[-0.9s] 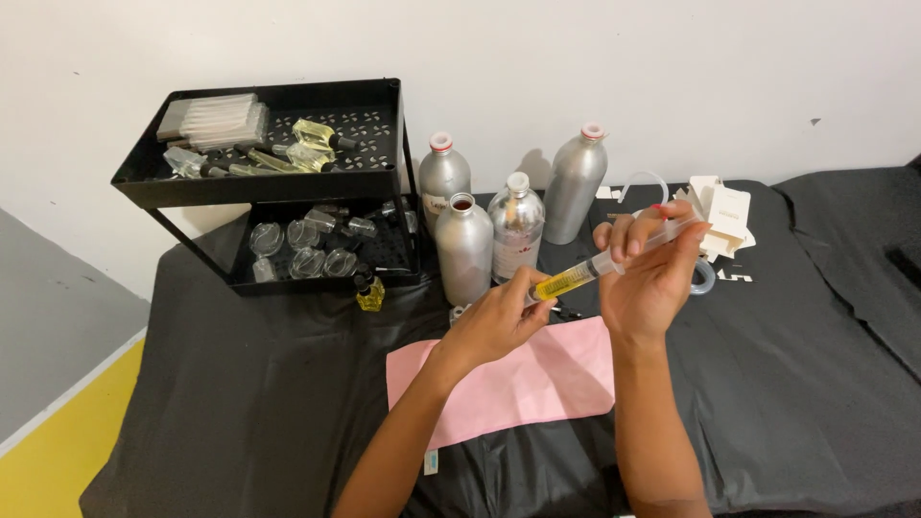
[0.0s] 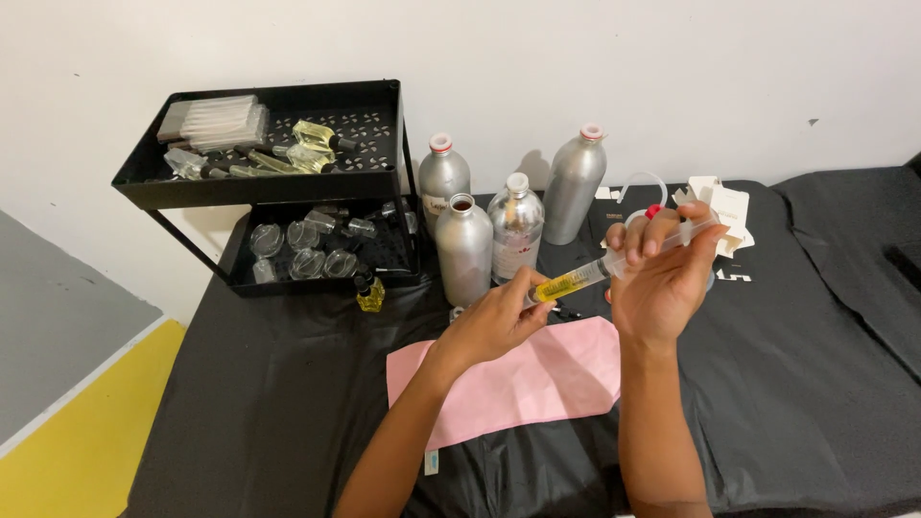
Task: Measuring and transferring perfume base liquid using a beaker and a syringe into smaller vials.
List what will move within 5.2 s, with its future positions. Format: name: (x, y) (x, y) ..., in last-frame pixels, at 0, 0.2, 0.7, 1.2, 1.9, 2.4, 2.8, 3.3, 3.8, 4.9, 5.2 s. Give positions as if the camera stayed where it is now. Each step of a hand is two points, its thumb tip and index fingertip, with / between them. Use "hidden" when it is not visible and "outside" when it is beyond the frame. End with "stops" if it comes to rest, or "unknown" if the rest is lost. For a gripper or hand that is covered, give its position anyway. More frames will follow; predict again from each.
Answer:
clear plastic syringe: (600, 268) (600, 268) (603, 267) (605, 268) (617, 275) (608, 280) (605, 278) (566, 255) (553, 245) (616, 224) (585, 147)
plastic graduated cylinder: (521, 302) (521, 303) (522, 302) (523, 299) (527, 308) (530, 313) (530, 314) (509, 317) (500, 313) (418, 299) (398, 295)
left hand: (548, 310)/(542, 290) (545, 309)/(542, 290) (548, 311)/(543, 292) (553, 323)/(550, 274) (544, 329)/(546, 302) (541, 333)/(552, 299) (542, 334)/(552, 301) (535, 289)/(546, 288) (523, 280)/(536, 282) (425, 259)/(445, 245) (396, 246)/(415, 233)
right hand: (729, 233)/(688, 206) (729, 230)/(691, 201) (734, 237)/(687, 205) (756, 230)/(673, 269) (764, 220)/(680, 234) (717, 228)/(670, 189) (661, 243)/(683, 182) (646, 226)/(612, 195) (608, 222)/(567, 204) (666, 212)/(669, 193) (646, 130)/(623, 113)

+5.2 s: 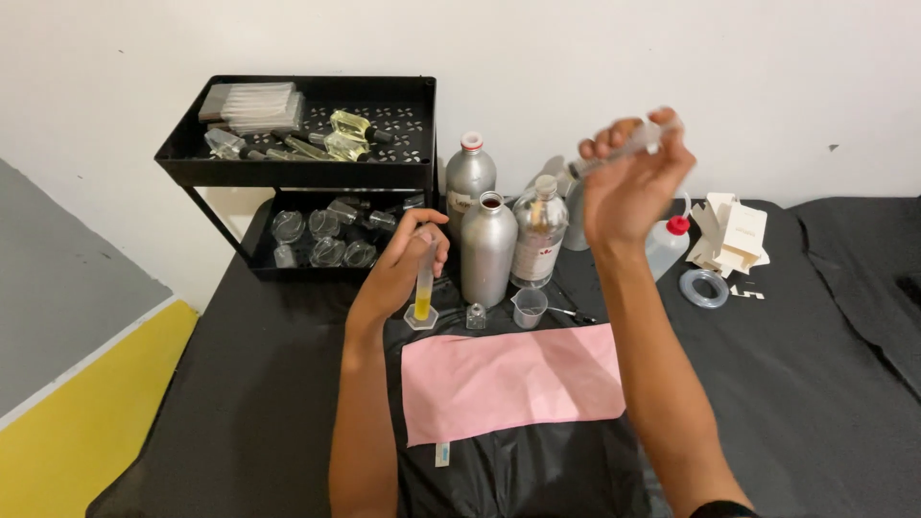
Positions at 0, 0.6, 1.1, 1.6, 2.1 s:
clear plastic syringe: (619, 150) (523, 147) (521, 151) (528, 148) (647, 158)
plastic graduated cylinder: (424, 283) (430, 284) (432, 283) (438, 284) (454, 294)
left hand: (426, 235)/(444, 224) (432, 238)/(453, 224) (433, 238)/(453, 224) (437, 235)/(456, 218) (481, 243)/(489, 200)
right hand: (681, 136)/(658, 118) (546, 117)/(521, 118) (553, 107)/(510, 133) (588, 107)/(516, 122) (773, 142)/(664, 151)

